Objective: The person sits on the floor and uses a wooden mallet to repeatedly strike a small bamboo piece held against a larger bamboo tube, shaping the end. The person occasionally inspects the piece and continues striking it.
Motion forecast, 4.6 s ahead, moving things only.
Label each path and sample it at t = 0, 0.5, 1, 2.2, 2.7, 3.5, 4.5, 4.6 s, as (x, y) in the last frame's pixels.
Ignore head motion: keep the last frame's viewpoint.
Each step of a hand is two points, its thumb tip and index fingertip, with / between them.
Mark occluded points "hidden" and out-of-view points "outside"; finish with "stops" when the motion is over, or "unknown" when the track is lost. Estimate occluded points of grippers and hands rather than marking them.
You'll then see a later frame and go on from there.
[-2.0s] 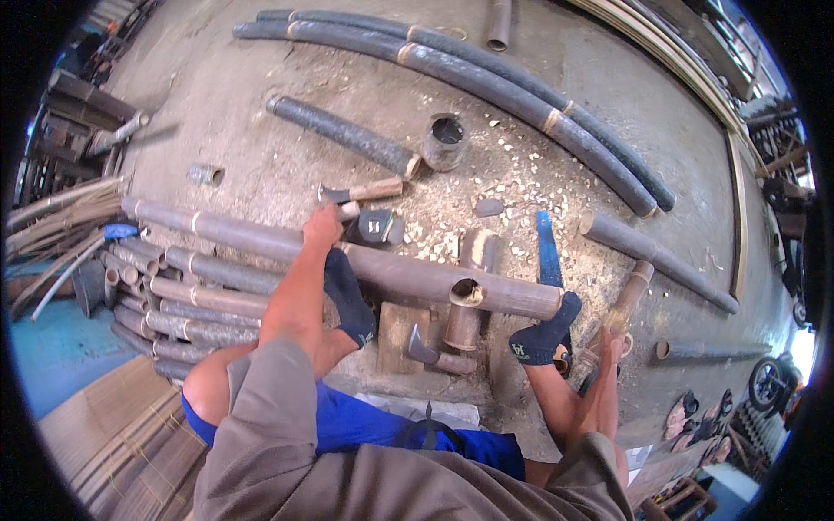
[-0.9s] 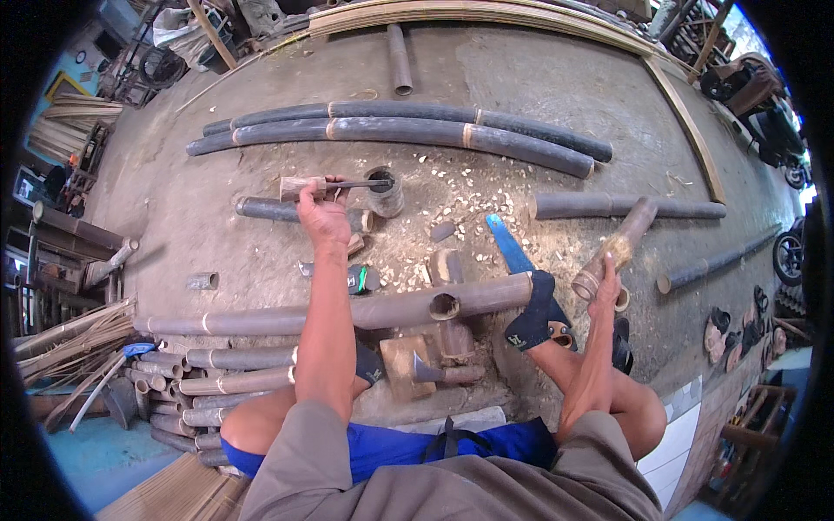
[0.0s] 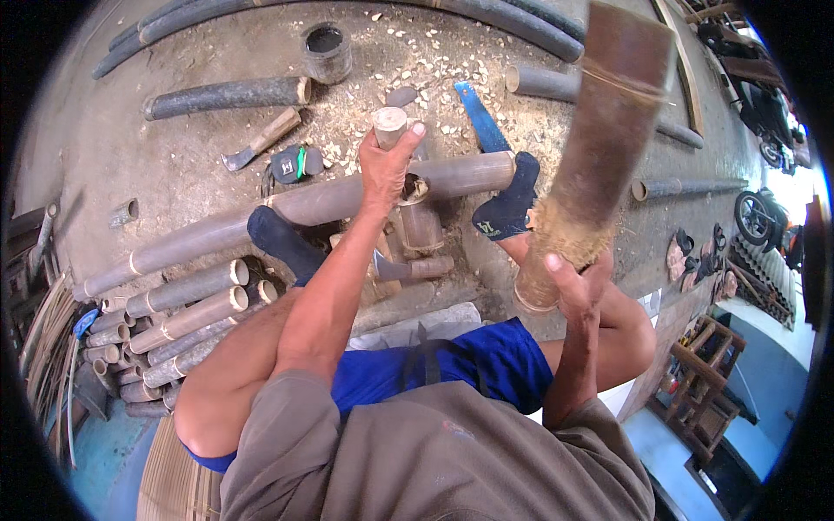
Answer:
wooden-handled chisel: (390, 134) (384, 139) (382, 160) (398, 144) (405, 152) hidden (403, 155) (402, 155)
frayed bamboo mallet: (593, 169) (541, 135) (381, 82) (502, 166) (434, 137) (444, 200) (517, 185) (517, 185)
left hand: (419, 127)/(407, 125) (410, 132)/(404, 140) (411, 160)/(404, 148) (428, 145)/(414, 136) (433, 153)/(418, 138) (452, 203)/(448, 182) (432, 158)/(420, 157) (432, 158)/(420, 157)
right hand: (544, 256)/(575, 199) (515, 211)/(557, 143) (444, 194)/(456, 98) (510, 242)/(544, 171) (484, 194)/(501, 112) (467, 274)/(490, 208) (505, 266)/(546, 203) (505, 265)/(546, 201)

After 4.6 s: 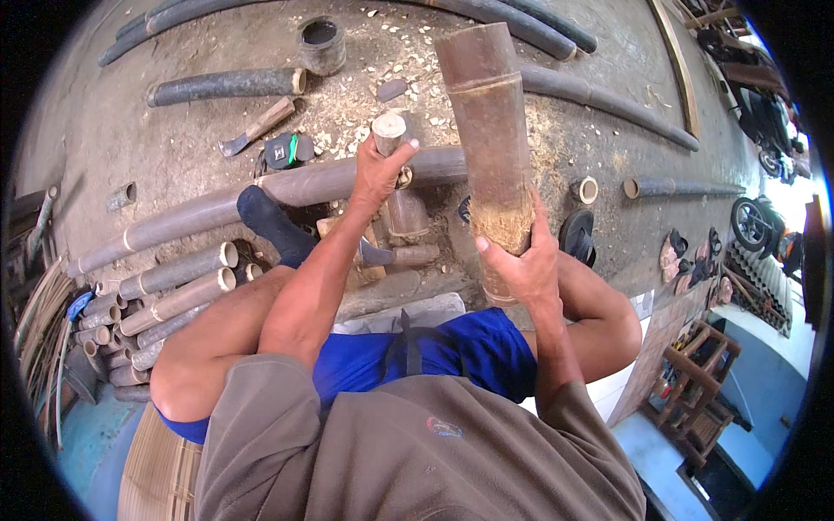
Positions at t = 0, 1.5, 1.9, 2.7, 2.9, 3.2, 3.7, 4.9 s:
wooden-handled chisel: (388, 138) (383, 135) (386, 151) (378, 131) (411, 163) (412, 163) (414, 162) (361, 154)
frayed bamboo mallet: (495, 163) (481, 162) (414, 133) (484, 157) (489, 168) (435, 193) (462, 217) (484, 197)
left hand: (416, 141)/(405, 140) (412, 136)/(398, 134) (424, 153)/(413, 131) (404, 138)/(395, 135) (435, 174)/(425, 158) (439, 202)/(436, 175) (442, 172)/(427, 147) (357, 181)/(354, 136)
right hand: (482, 241)/(525, 180) (473, 238)/(519, 172) (440, 215)/(472, 137) (465, 237)/(512, 173) (447, 253)/(487, 192) (431, 261)/(467, 212) (445, 269)/(475, 228) (461, 254)/(486, 216)

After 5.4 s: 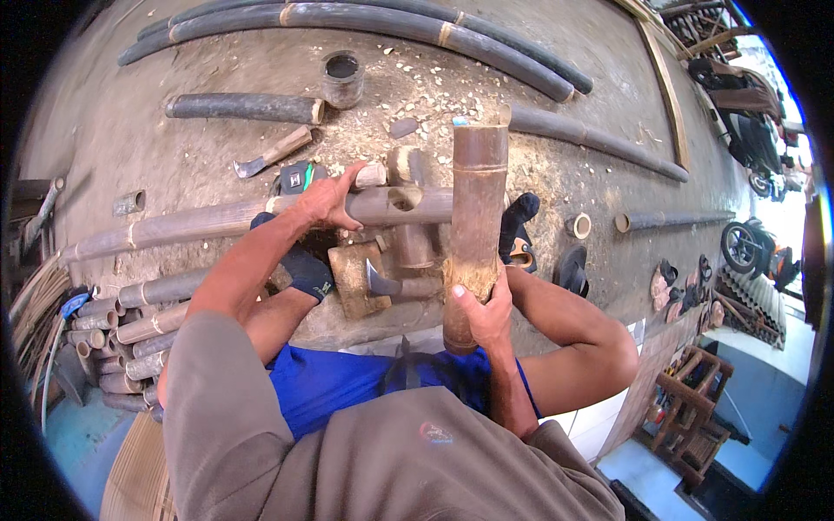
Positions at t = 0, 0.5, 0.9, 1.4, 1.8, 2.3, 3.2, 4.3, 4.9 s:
wooden-handled chisel: (365, 177) (364, 137) (293, 59) (354, 49) (459, 220) (444, 225) (434, 184) (425, 204) (442, 235)
frayed bamboo mallet: (474, 234) (486, 237) (477, 238) (496, 238) (533, 249) (515, 247) (466, 204) (483, 201) (494, 248)
left hand: (355, 229)/(360, 166) (378, 148)/(356, 135) (305, 47)/(291, 50) (380, 55)/(353, 39) (467, 233)/(468, 204) (457, 236)/(454, 215) (453, 199)/(451, 175) (442, 216)/(436, 191) (448, 243)/(446, 219)
right hand: (456, 289)/(482, 251) (463, 286)/(486, 253) (459, 286)/(484, 251) (465, 293)/(492, 258) (487, 312)/(515, 275) (475, 315)/(508, 272) (466, 255)/(506, 217) (470, 253)/(500, 215) (477, 294)/(502, 263)

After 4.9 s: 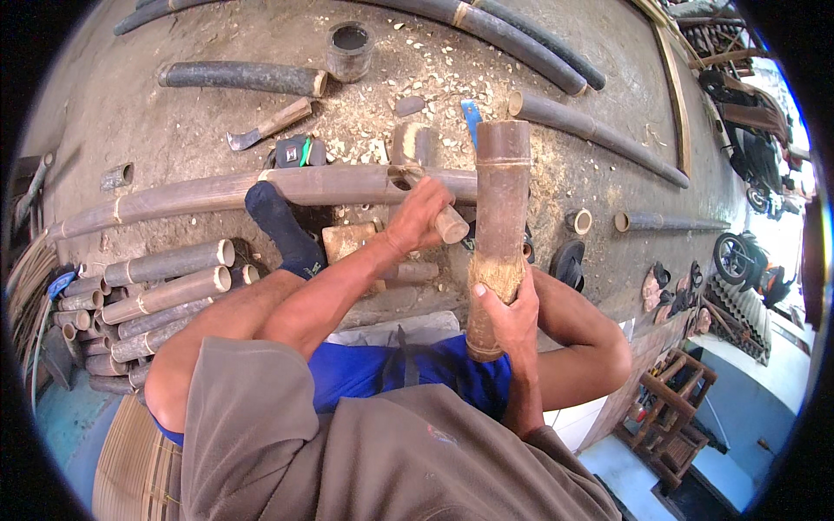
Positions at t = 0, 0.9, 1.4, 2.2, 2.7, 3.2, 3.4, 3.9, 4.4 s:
wooden-handled chisel: (444, 220) (443, 216) (427, 194) (394, 143) (395, 141) (393, 126) (389, 126) (450, 156) (460, 199)
frayed bamboo mallet: (499, 238) (505, 232) (519, 204) (452, 122) (450, 119) (451, 93) (439, 99) (529, 164) (521, 227)
left hand: (449, 229)/(449, 204) (449, 223)/(447, 200) (443, 201)/(436, 179) (423, 155)/(417, 141) (419, 152)/(415, 142) (419, 133)/(412, 132) (417, 132)/(411, 132) (466, 169)/(446, 147) (474, 217)/(467, 186)
right hand: (480, 286)/(506, 254) (481, 289)/(517, 250) (466, 274)/(518, 223) (462, 199)/(499, 141) (462, 184)/(492, 128) (466, 152)/(490, 102) (462, 148)/(488, 103) (504, 218)/(548, 179) (500, 281)/(541, 240)

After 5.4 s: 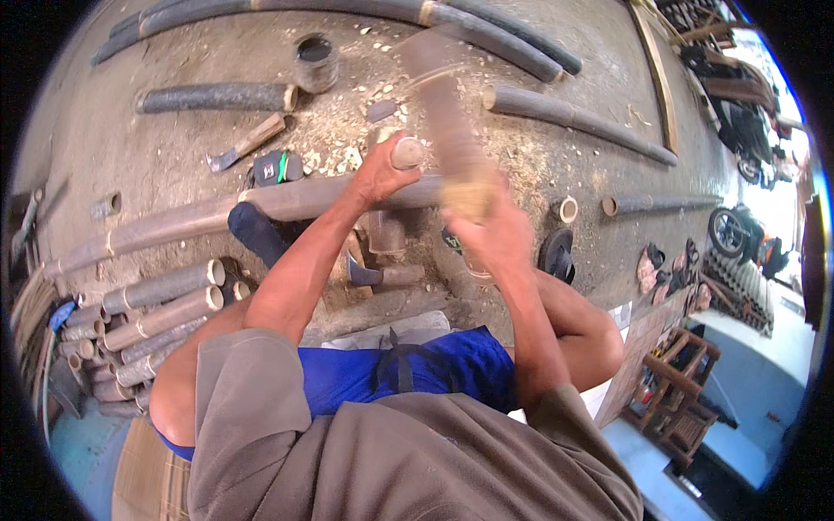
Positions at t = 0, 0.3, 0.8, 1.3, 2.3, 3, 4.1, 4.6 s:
wooden-handled chisel: (405, 155) (392, 143) (378, 139) (381, 139) (347, 121) (338, 124) stops
frayed bamboo mallet: (453, 150) (429, 129) (458, 99) (428, 116) (531, 179) (510, 174) (513, 176) (533, 196)
short dark bamboo tube: (215, 99) (215, 99) (215, 99) (215, 99) (215, 99) (215, 99) (174, 102) (225, 90)
left hand: (418, 177)/(414, 147) (406, 161)/(405, 147) (399, 149)/(392, 144) (400, 148)/(395, 144) (351, 153)/(326, 125) (309, 118)/(292, 114) (244, 117)/(232, 127) (252, 79)/(215, 77)
right hand: (452, 216)/(497, 159) (442, 188)/(474, 130) (447, 162)/(489, 99) (446, 176)/(470, 117) (522, 207)/(555, 185) (498, 215)/(523, 198) (508, 192)/(531, 185) (500, 195)/(522, 187)

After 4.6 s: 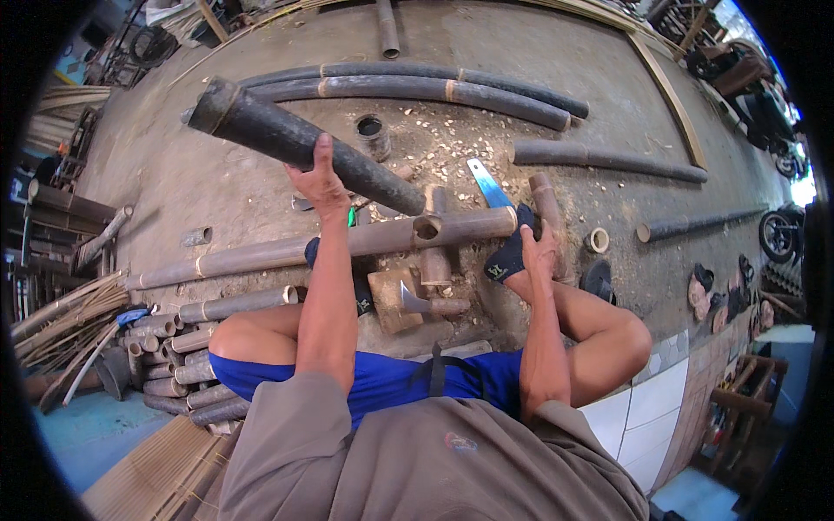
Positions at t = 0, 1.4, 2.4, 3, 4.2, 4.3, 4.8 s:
frayed bamboo mallet: (549, 219) (564, 225) stops
long brown bamboo pole with hole: (319, 246) (334, 251) (325, 220) (301, 170) (213, 158) (252, 171) (259, 190)
short dark bamboo tube: (306, 146) (445, 320) (491, 331) (469, 274) (421, 134) (444, 154) (438, 181)
left hand: (323, 137)/(299, 137) (389, 263)/(386, 225) (373, 231)/(371, 193) (360, 170)/(360, 126) (302, 129)/(277, 74) (337, 159)/(328, 102) (359, 190)/(350, 126)
right hand: (524, 226)/(546, 219) (472, 381)/(474, 356) (512, 386)/(502, 376) (492, 359)/(486, 326) (434, 208)/(456, 176) (450, 208)/(472, 189) (473, 39)/(512, 52)

